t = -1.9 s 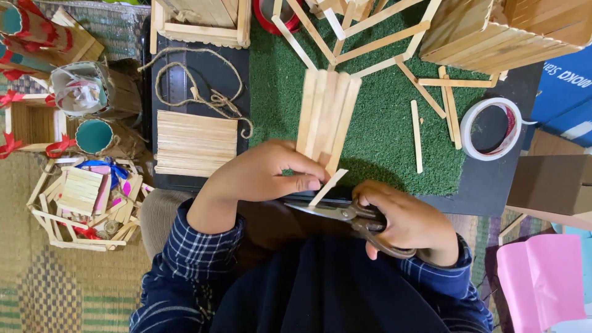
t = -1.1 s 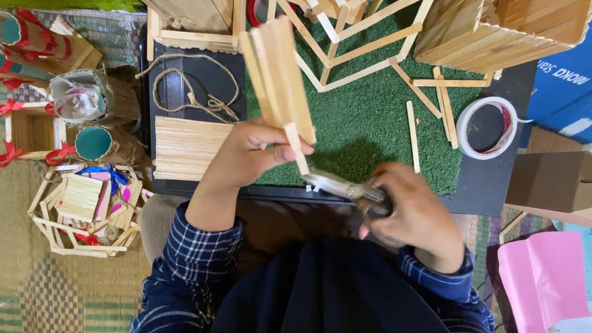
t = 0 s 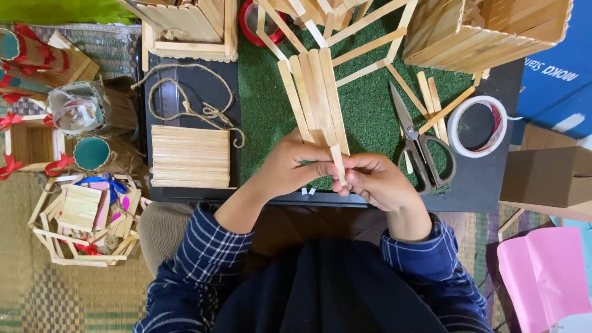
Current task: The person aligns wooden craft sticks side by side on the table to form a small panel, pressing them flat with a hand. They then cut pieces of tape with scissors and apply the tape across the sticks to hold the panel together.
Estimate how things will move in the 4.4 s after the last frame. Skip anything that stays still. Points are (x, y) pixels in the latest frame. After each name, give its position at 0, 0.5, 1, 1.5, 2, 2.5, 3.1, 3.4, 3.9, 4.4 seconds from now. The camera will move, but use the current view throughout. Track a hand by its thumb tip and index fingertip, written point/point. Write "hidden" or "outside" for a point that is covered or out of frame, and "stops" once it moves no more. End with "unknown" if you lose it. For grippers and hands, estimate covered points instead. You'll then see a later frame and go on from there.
craft stick panel: (314, 102) (331, 104) (326, 147) (318, 133) stops
short craft stick piece: (339, 165) (388, 182) (437, 138) (423, 130) (418, 129) (417, 135) (407, 120) (397, 111) (382, 118) (363, 127)
left hand: (334, 172)/(339, 169) (317, 148)/(345, 113) (300, 147)/(311, 122) (305, 144)/(303, 114) (308, 147)/(302, 117) (309, 141)/(301, 117) (343, 149)/(345, 136) (346, 145)/(349, 132) (342, 142)/(346, 132) (344, 140)/(348, 133)
right hand: (347, 174)/(338, 166) (397, 199)/(381, 194) (442, 157)/(423, 146) (431, 147)/(412, 137) (421, 144)/(406, 138) (414, 147)/(403, 140) (404, 133)/(405, 118) (393, 135)/(400, 124) (379, 141)/(385, 130) (364, 147)/(366, 139)

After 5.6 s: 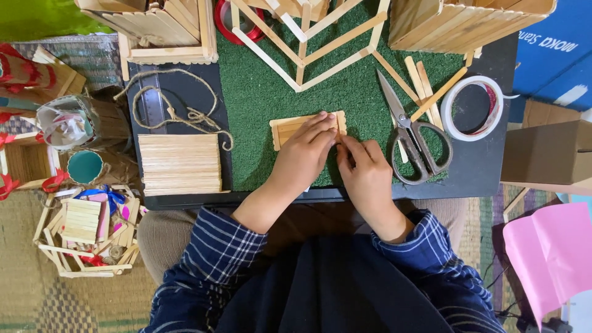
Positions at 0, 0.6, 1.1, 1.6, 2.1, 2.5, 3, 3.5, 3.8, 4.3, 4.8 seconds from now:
craft stick panel: (308, 130) (308, 130) (308, 130) (308, 130) (308, 130) (308, 130) (308, 130) (309, 129) (312, 141) (312, 144) (267, 114)
short craft stick piece: (339, 130) (339, 130) (339, 130) (339, 131) (341, 131) (343, 136) (341, 134) (344, 132) (356, 156) (350, 187) (316, 145)
left hand: (336, 138)/(337, 130) (335, 137)/(336, 130) (333, 138)/(340, 126) (334, 139)/(341, 127) (333, 140)/(342, 123) (334, 139)/(342, 123) (334, 137)/(343, 122) (328, 134)/(343, 123) (325, 172)/(327, 167) (342, 194)/(323, 147) (310, 151)/(272, 110)
right hand: (345, 147)/(346, 137) (344, 146)/(345, 137) (343, 147)/(345, 138) (340, 148)/(344, 139) (340, 148)/(343, 137) (357, 147)/(352, 139) (339, 153)/(344, 143) (342, 153)/(354, 141) (354, 166)/(360, 163) (353, 170)/(358, 187) (414, 139)/(432, 127)

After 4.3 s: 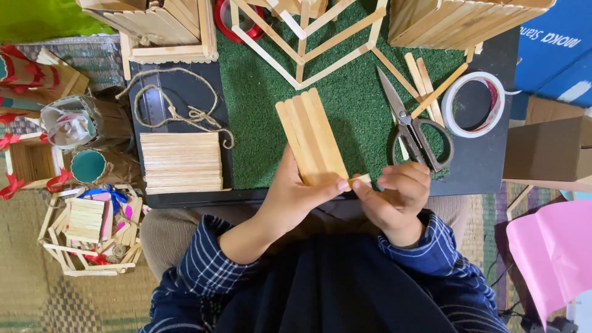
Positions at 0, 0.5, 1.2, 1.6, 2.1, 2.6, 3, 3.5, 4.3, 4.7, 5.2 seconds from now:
craft stick panel: (312, 141) (266, 111) (237, 99) (207, 108) (200, 112) (230, 116) (236, 112) (235, 110) (250, 114) (249, 113) (255, 115)
metal scissors: (406, 121) (405, 122) (419, 123) (358, 183) (344, 187) stops
short craft stick piece: (350, 184) (315, 142) (293, 127) (276, 132) (274, 136) (293, 146) (295, 144) (294, 145) (305, 150) (303, 150) (308, 153)
left hand: (342, 191)/(323, 144) (310, 148)/(270, 107) (290, 136)/(240, 91) (272, 140)/(203, 107) (266, 148)/(196, 115) (287, 155)/(236, 120) (290, 153)/(242, 116) (300, 151)/(230, 105) (306, 159)/(243, 112) (301, 159)/(239, 110) (307, 160)/(255, 112)
right hand: (354, 167)/(358, 184) (415, 135)/(433, 123) (409, 146)/(413, 132) (354, 220)/(353, 188) (360, 230)/(333, 192) (359, 232)/(332, 192) (354, 230)/(333, 191) (350, 233)/(337, 192) stops

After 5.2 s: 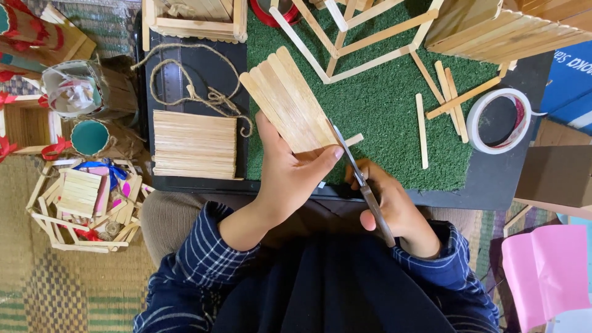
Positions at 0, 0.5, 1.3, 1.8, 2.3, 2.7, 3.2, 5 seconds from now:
craft stick panel: (290, 101) (295, 106) (293, 93) (325, 120) stops
metal scissors: (362, 182) (365, 185) (390, 156) (415, 141) (364, 170) (410, 144) (427, 131) (439, 130)
left hand: (339, 154)/(287, 97) (344, 160)/(296, 101) (332, 132)/(293, 90) (304, 148)/(305, 113) (340, 147)/(337, 150) (306, 123)/(309, 118) (327, 131)/(329, 127) (294, 95)/(303, 80)
right hand: (368, 233)/(354, 188) (372, 234)/(352, 186) (372, 200)/(384, 158) (388, 166)/(426, 147) (361, 191)/(380, 170) (400, 161)/(426, 152) (430, 148)/(444, 142) outside

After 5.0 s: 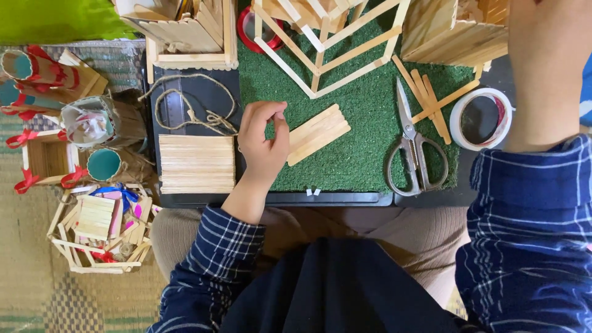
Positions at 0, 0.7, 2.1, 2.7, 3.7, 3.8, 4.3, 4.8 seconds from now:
craft stick panel: (314, 134) (314, 134) (307, 144) (325, 135) (324, 146) (325, 146) (326, 142) (330, 142)
metal scissors: (411, 137) (409, 138) (476, 135) stops
left hand: (280, 118)/(284, 104) (276, 112)/(289, 106) (286, 124)/(290, 116) (306, 148)/(306, 127) (302, 181)/(308, 123) (300, 180)/(306, 124) (291, 159)/(297, 130) (303, 179)/(296, 122)
right hand: outside (379, 174)/(406, 139) (324, 142)/(318, 113) (355, 145)/(350, 143) (356, 162)/(351, 130) (356, 164)/(352, 130) (357, 162)/(360, 125) (422, 127)/(424, 113)

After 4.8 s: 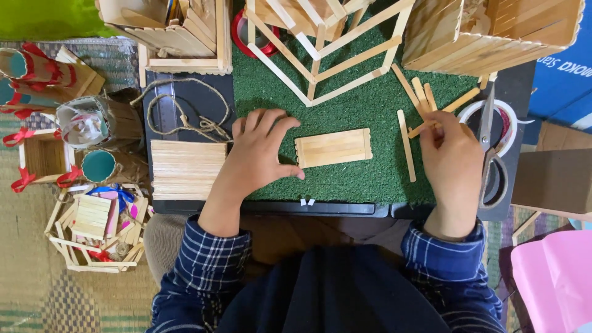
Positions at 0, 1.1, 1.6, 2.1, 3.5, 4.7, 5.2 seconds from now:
orange-toned craft stick: (444, 113) (327, 157) (332, 160) (329, 157) stops
left hand: (303, 182)/(297, 124) (299, 153)/(304, 151) (301, 155)/(302, 156) (298, 152)/(298, 158) (298, 153)/(299, 149) (235, 115)/(243, 107) outside
right hand: (427, 132)/(431, 117) (359, 155)/(338, 152) (367, 152)/(355, 145) (364, 164)/(359, 156) (363, 157)/(360, 155) (358, 154)/(353, 157) (364, 157)/(358, 157)

